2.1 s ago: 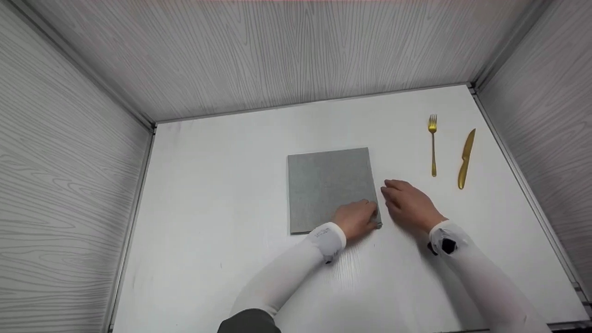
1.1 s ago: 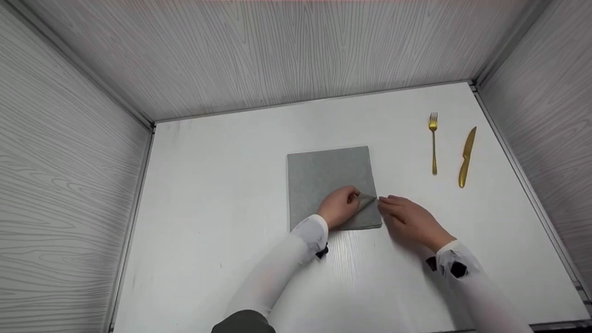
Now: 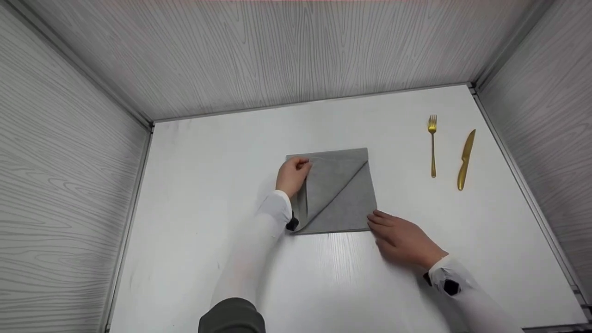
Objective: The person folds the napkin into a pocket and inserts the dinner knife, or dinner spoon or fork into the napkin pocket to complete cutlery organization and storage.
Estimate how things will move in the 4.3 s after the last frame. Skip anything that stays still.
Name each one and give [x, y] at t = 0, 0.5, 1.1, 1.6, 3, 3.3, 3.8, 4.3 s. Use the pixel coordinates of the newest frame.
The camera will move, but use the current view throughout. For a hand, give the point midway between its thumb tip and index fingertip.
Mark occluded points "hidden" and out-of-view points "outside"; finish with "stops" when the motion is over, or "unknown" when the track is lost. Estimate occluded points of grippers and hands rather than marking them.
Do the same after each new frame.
left hand: [307, 158] [291, 157] stops

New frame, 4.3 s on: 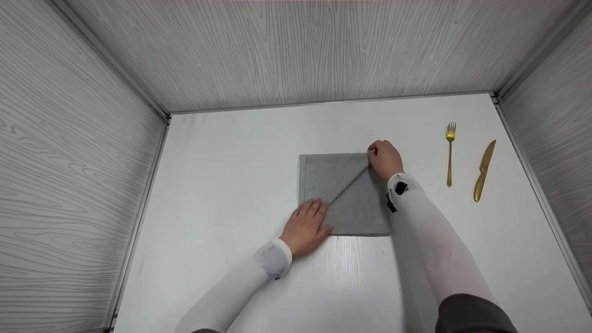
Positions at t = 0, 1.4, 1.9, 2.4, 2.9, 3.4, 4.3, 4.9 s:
left hand: [323, 207] [303, 154] [303, 153] [303, 153] [302, 152] [325, 187] unknown
right hand: [365, 146] [367, 146] [368, 146] [356, 149] [341, 161] unknown

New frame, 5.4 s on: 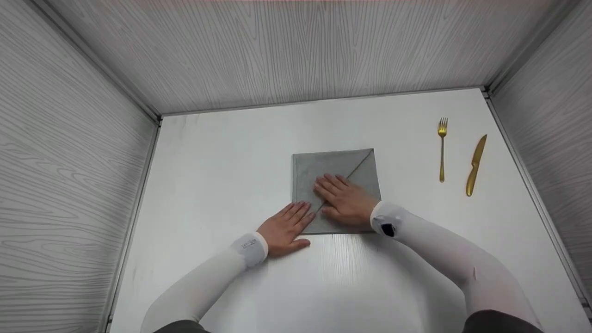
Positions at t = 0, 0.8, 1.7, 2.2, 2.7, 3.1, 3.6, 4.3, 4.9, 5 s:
right hand: [316, 191] [331, 190] [357, 161] [357, 162] unknown

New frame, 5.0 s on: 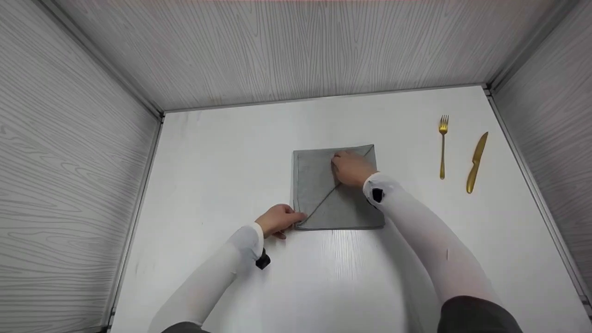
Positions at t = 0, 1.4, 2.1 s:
left hand: [296, 215] [309, 229] [303, 228]
right hand: [329, 159] [290, 161] [292, 152]

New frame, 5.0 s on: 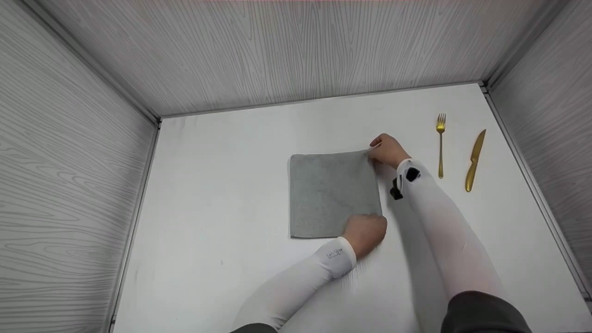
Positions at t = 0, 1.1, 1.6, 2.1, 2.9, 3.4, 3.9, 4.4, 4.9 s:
left hand: [372, 224] [333, 175] [309, 163] [309, 163] [311, 196] unknown
right hand: [366, 146] [361, 148] [353, 159] unknown

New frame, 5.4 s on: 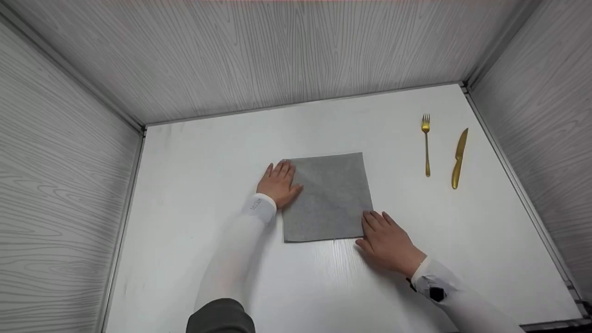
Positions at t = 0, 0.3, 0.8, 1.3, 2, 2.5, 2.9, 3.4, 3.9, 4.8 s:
gray cloth napkin: [325, 197] [325, 197] [327, 196] [323, 199] [325, 199] [322, 190] [322, 185] stops
left hand: [294, 171] [294, 171] [288, 171] [275, 190] [284, 226] [287, 228] [285, 220] [283, 219] [287, 205] [280, 215]
right hand: [356, 225] [360, 233] [366, 228] [370, 204] [360, 169] [347, 153] [348, 150] [346, 156] [352, 190] [359, 212]

